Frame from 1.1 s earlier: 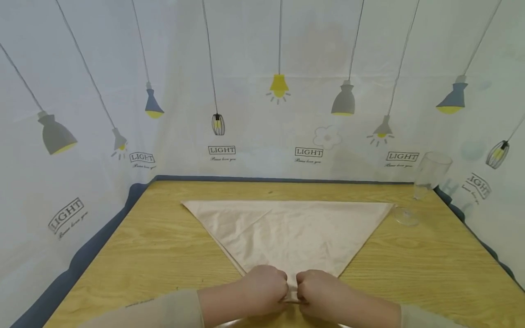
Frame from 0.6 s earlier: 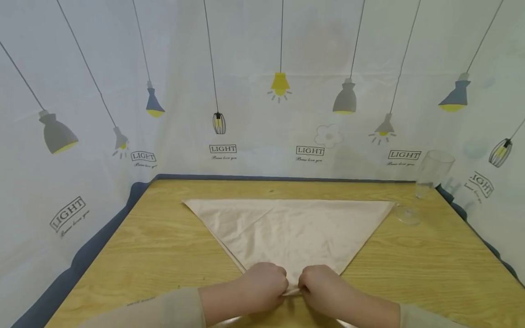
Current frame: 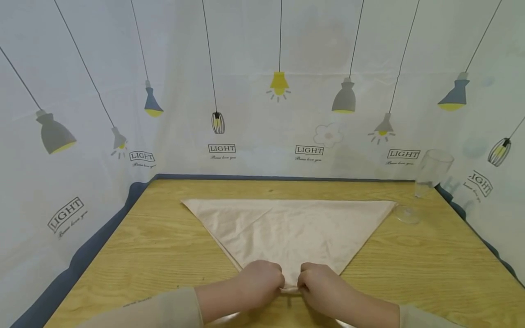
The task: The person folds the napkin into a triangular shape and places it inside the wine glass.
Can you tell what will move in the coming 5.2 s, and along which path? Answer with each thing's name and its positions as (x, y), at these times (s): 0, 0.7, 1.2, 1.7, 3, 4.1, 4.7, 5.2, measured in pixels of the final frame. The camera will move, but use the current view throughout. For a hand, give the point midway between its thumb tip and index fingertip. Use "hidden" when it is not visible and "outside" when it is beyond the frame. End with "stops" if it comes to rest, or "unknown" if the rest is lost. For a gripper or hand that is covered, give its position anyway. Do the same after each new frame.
left hand: (275, 284) (273, 282) (273, 281) (272, 279) (267, 284) (268, 269) (260, 278) (265, 274)
right hand: (299, 283) (292, 283) (295, 283) (296, 282) (303, 283) (303, 274) (304, 278) (303, 271)

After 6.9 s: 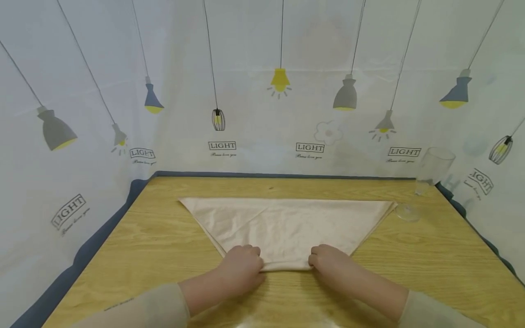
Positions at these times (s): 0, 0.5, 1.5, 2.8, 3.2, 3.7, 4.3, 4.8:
left hand: (258, 269) (257, 259) (256, 250) (249, 253) (253, 251) (254, 245) (252, 248) (248, 249)
right hand: (312, 263) (311, 256) (316, 254) (320, 257) (317, 256) (316, 251) (323, 252) (326, 253)

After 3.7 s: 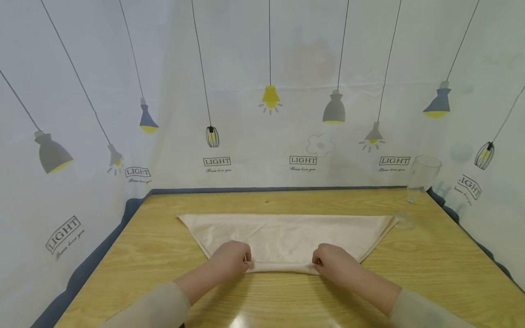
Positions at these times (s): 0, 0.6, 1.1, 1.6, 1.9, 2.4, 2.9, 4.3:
right hand: (313, 263) (319, 263) (322, 264) (316, 261) (317, 256) (319, 256) (323, 259) (316, 250)

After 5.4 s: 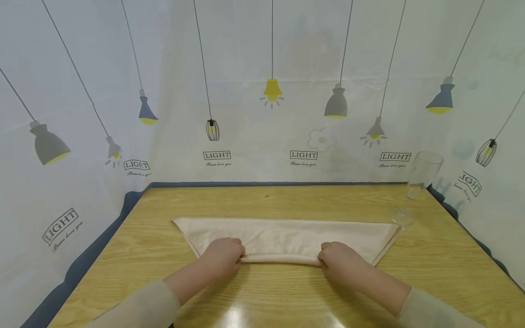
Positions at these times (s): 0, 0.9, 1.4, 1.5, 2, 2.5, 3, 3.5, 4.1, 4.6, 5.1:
right hand: (321, 261) (317, 247) (324, 252) (325, 255) (322, 256) (320, 249) (320, 248) (325, 256) (330, 254) (324, 246) (323, 244)

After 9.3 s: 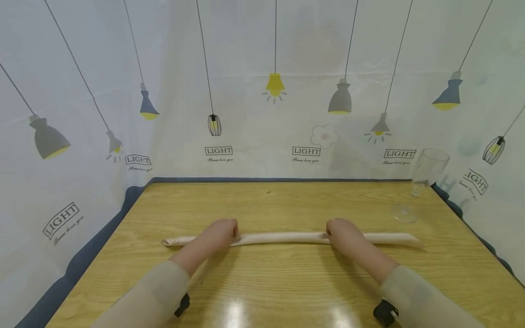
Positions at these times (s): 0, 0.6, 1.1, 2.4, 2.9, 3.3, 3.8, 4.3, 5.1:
left hand: (240, 233) (243, 232) (243, 233) (244, 234) (246, 231) (270, 230) (277, 231) stops
right hand: (324, 234) (322, 234) (310, 232) (287, 232) stops

